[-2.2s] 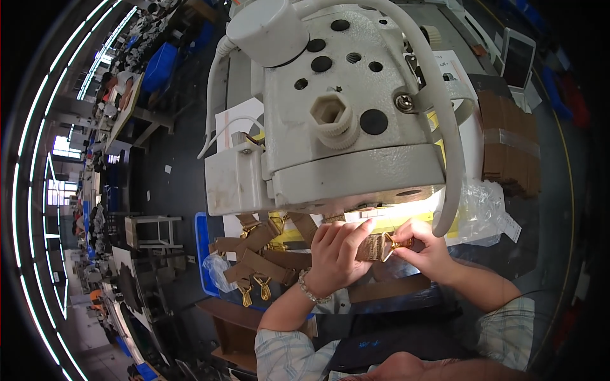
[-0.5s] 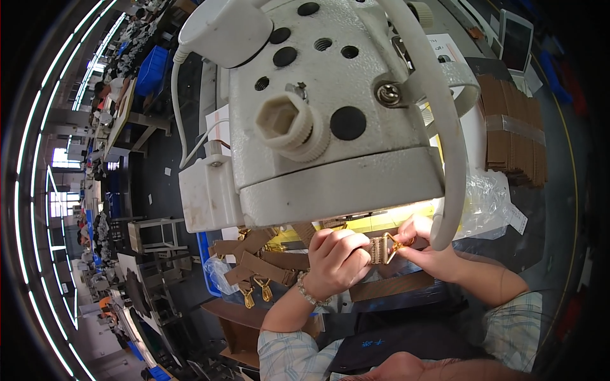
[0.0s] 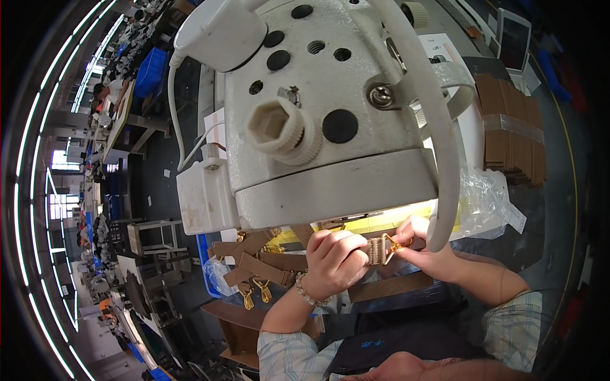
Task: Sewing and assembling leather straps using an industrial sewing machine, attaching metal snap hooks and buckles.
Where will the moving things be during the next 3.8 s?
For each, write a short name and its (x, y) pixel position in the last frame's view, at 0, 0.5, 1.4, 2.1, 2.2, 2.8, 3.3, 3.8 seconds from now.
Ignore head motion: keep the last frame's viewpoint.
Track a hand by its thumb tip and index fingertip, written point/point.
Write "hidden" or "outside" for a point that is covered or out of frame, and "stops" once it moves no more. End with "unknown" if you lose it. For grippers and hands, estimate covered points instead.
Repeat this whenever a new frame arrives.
brown strap with gold snap hook: (375, 251) (375, 248) (359, 259) (352, 241) (351, 242) (349, 240) (339, 248) (339, 248)
pair of brown straps with gold hooks: hidden hidden hidden (206, 251) (203, 253) (163, 270) (210, 340) (289, 325)
left hand: (366, 254)/(360, 258) (367, 252)/(371, 238) (348, 275)/(341, 244) (209, 246)/(208, 249) (205, 247)/(204, 251) (162, 270)/(166, 274) (186, 327)/(184, 317) (273, 344)/(252, 328)
right hand: (394, 251)/(396, 243) (392, 263)/(392, 252) (392, 257)/(389, 256) (392, 249)/(391, 247) (391, 248)/(390, 247) (391, 245)/(390, 244) (352, 307)/(341, 295) (318, 335)/(307, 308)

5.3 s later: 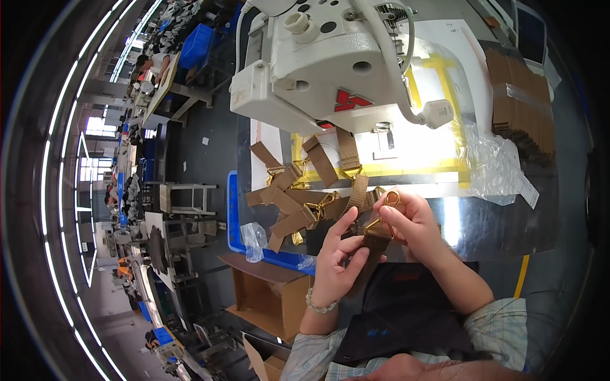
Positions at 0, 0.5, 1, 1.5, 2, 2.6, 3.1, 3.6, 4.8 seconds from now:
left hand: (363, 248)/(370, 230) (363, 247)/(342, 205) (363, 247)/(340, 204) (367, 253)/(338, 204) (371, 255)/(342, 206) (365, 248)/(372, 232) (368, 255)/(376, 251) (362, 259)/(367, 255) (365, 257)/(366, 258)
right hand: (383, 209)/(378, 209) (378, 207)/(372, 209) (378, 205)/(370, 207) (375, 202)/(369, 206) (377, 205)/(369, 208) (389, 239)/(393, 231) (384, 243)/(390, 229) (383, 246)/(393, 228) (384, 243)/(398, 228)

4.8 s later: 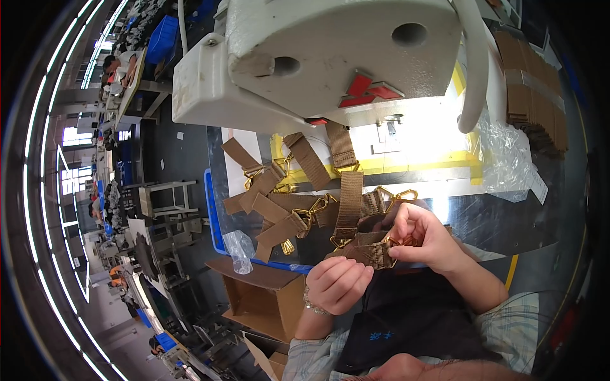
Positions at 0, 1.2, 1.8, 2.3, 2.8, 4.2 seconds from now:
pair of brown straps with gold hooks: (367, 254) (367, 253) (370, 245) (367, 244) (380, 244) (384, 239)
left hand: (368, 268)/(370, 270) (367, 268)/(372, 270) (370, 247)/(376, 235) (378, 239)/(371, 225) stops
right hand: (390, 253)/(404, 234) (391, 255)/(408, 237) (387, 256)/(385, 236) (381, 269)/(376, 220) (402, 231)/(384, 219) (401, 223)/(381, 217)

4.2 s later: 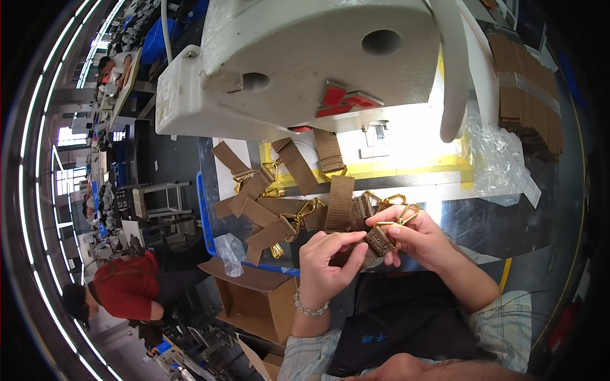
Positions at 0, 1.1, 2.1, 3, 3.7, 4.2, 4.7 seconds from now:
pair of brown straps with gold hooks: (373, 244) (374, 243) (382, 238) (376, 213) (388, 208) (366, 212) (363, 212)
left hand: (363, 245)/(362, 234) (365, 245)/(362, 234) (373, 237)/(370, 226) (382, 209)/(374, 203) stops
right hand: (389, 228)/(369, 222) (390, 229)/(372, 223) (400, 220)/(381, 214) (411, 199)/(405, 186) stops

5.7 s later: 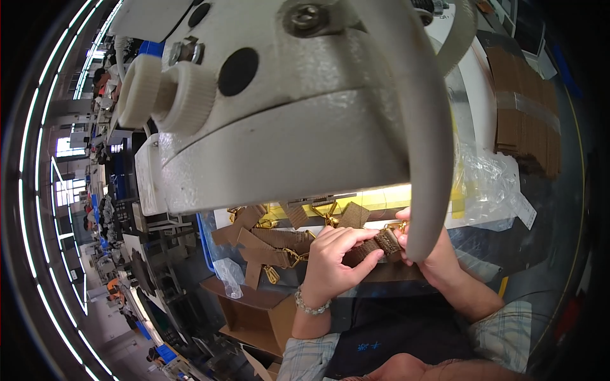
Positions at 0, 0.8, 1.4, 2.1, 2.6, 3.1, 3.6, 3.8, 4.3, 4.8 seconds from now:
pair of brown straps with gold hooks: (379, 245) (275, 239) (267, 241) stops
small clear plastic bag: hidden hidden hidden hidden hidden hidden hidden hidden (294, 272) (343, 297)
gold snap hook: hidden hidden hidden hidden hidden hidden hidden hidden (286, 272) (334, 286)
left hand: (378, 246)/(373, 234) (249, 241)/(250, 227) (319, 263)/(322, 253) (310, 259)/(307, 254) (279, 274)/(280, 272) (303, 243)/(295, 236) (296, 252)/(291, 246) (302, 253)/(297, 247) (283, 272)/(281, 271) (321, 290)/(319, 282)
right hand: (402, 238)/(401, 213) (404, 251)/(400, 231) (445, 237)/(445, 227) (474, 228)/(476, 221) (475, 236)/(474, 231) stops

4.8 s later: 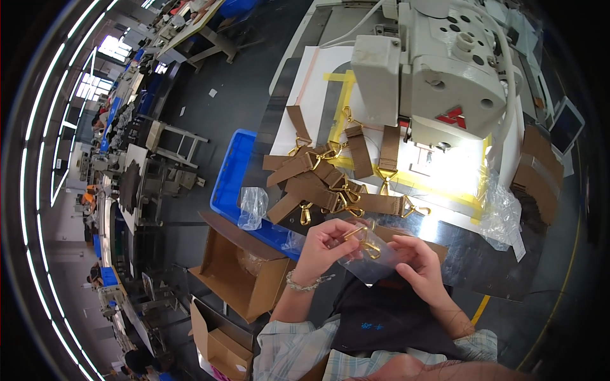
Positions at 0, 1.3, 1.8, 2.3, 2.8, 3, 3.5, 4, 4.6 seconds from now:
brown strap with gold snap hook: (382, 204) (382, 204) (382, 204) (382, 204) (357, 186) stops
pair of brown straps with gold hooks: (318, 185) (318, 185) (318, 185) (310, 182) (285, 167) (282, 168) (294, 175) stops
pile of brown straps with gold hooks: (295, 170) (295, 170) (295, 170) (293, 167) (276, 151) (276, 151) (282, 150) stops
small clear plastic bag: (372, 255) (403, 235) (460, 259) (501, 229) (502, 222) stops
gold snap hook: (367, 243) (438, 229) (476, 244) (506, 233) (508, 234) (519, 241) (479, 233) (466, 251) (465, 249)
plain brown webbing strip: (412, 242) (412, 242) (412, 242) (412, 242) (412, 242) (412, 242) (420, 246) (439, 244) (429, 243)
left hand: (355, 242)/(355, 235) (369, 214)/(366, 202) (404, 231)/(406, 213) (352, 198)/(359, 188) (324, 169)/(327, 163) (327, 170)/(328, 160) (416, 252)/(423, 235) (428, 250)/(443, 235) (417, 250)/(437, 244)
right hand: (402, 261)/(400, 244) (432, 235)/(428, 220) (454, 245)/(457, 244) (496, 227)/(498, 228) (498, 231)/(510, 218) (508, 232)/(523, 220) (471, 233)/(480, 218) (446, 254)/(449, 247) (443, 251)/(444, 242)

